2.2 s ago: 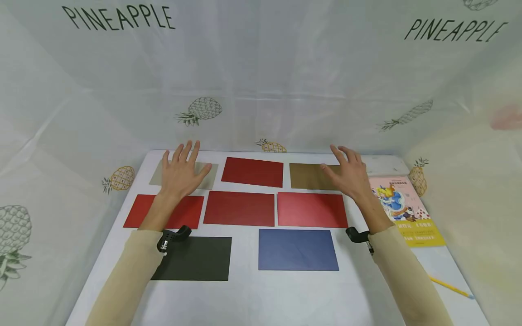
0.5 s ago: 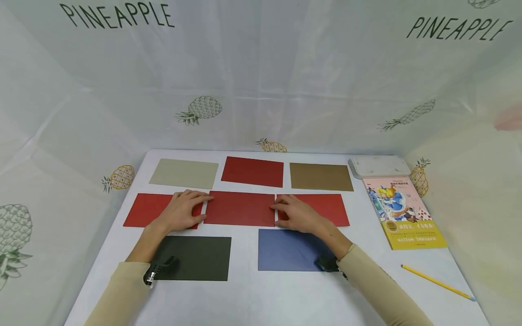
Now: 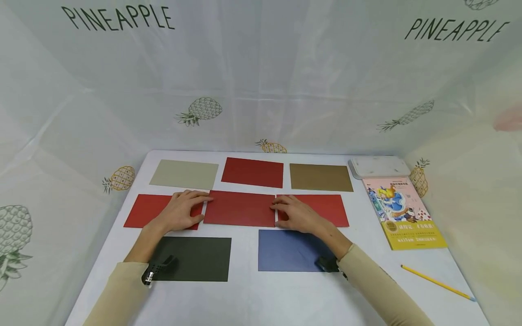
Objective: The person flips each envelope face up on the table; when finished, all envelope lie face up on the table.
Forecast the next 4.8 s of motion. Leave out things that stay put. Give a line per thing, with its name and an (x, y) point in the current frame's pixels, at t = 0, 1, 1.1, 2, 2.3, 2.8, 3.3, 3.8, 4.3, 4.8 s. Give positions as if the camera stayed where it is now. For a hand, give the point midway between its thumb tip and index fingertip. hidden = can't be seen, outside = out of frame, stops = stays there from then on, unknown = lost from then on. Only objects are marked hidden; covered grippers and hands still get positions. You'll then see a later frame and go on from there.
left hand: (207, 211) (206, 210) (205, 209) (203, 206) (202, 206) (200, 203) (199, 199) (203, 192) (206, 191) (209, 197)
right hand: (274, 219) (273, 221) (273, 221) (276, 221) (276, 214) (276, 204) (276, 196) (276, 189) (273, 193) (272, 200)

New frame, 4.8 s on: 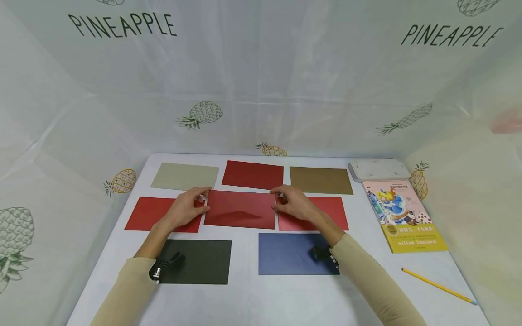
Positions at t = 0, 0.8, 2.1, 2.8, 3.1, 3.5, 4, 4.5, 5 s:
left hand: (209, 200) (211, 204) (213, 201) (253, 206) (270, 208) (278, 211) stops
right hand: (273, 202) (272, 206) (275, 204) (316, 215) (336, 217) (346, 222) (346, 227) stops

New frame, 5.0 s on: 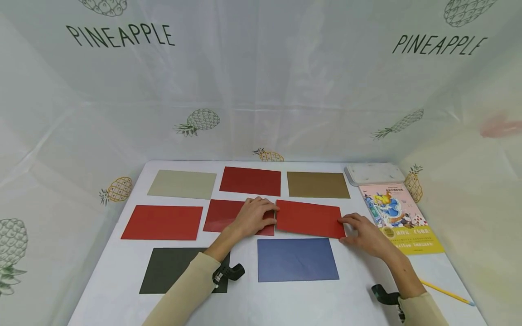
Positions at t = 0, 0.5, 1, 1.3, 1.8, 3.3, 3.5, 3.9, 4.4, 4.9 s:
right hand: (344, 233) (347, 231) (355, 217) (359, 214) (355, 215) (346, 223) stops

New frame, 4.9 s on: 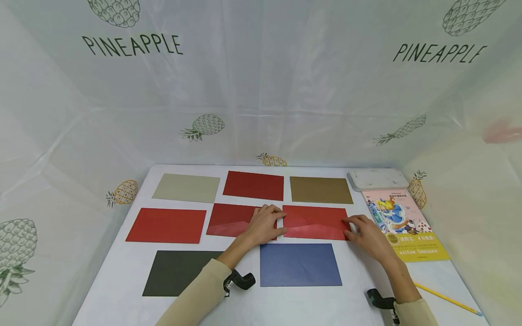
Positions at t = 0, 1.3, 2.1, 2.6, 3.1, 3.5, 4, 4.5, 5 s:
left hand: (289, 224) (236, 187) (229, 190) (229, 190) (227, 190) (226, 190) (224, 190) (222, 186) (219, 182)
right hand: (349, 229) (289, 191) (282, 193) (281, 194) (281, 195) (280, 195) (282, 194) (283, 186) (284, 181)

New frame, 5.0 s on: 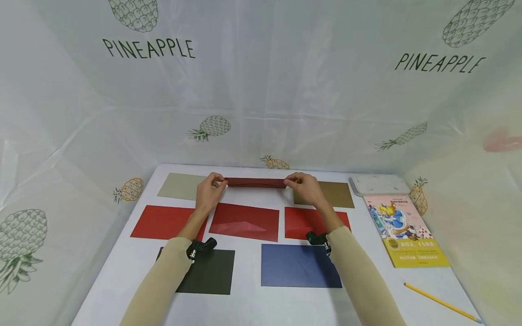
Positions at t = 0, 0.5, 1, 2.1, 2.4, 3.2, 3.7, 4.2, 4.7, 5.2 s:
left hand: (224, 182) (225, 181) (229, 182) (230, 187) (231, 188) (234, 187) (255, 218) (261, 249) (264, 259) (265, 258)
right hand: (287, 182) (290, 182) (285, 183) (283, 190) (282, 192) (284, 190) (312, 212) (335, 253) (331, 268) (331, 269)

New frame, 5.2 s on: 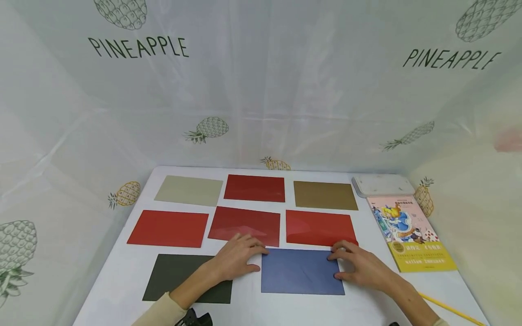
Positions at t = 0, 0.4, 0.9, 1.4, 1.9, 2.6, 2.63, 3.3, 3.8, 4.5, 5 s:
blue envelope: (302, 272) (301, 272) (301, 273) (302, 273) (305, 269) (302, 272) (303, 272) (305, 260) (306, 257) (299, 260) (300, 275)
right hand: (334, 275) (333, 275) (333, 277) (335, 284) (336, 284) (346, 282) (346, 282) (355, 264) (352, 257) (336, 254) (333, 267)

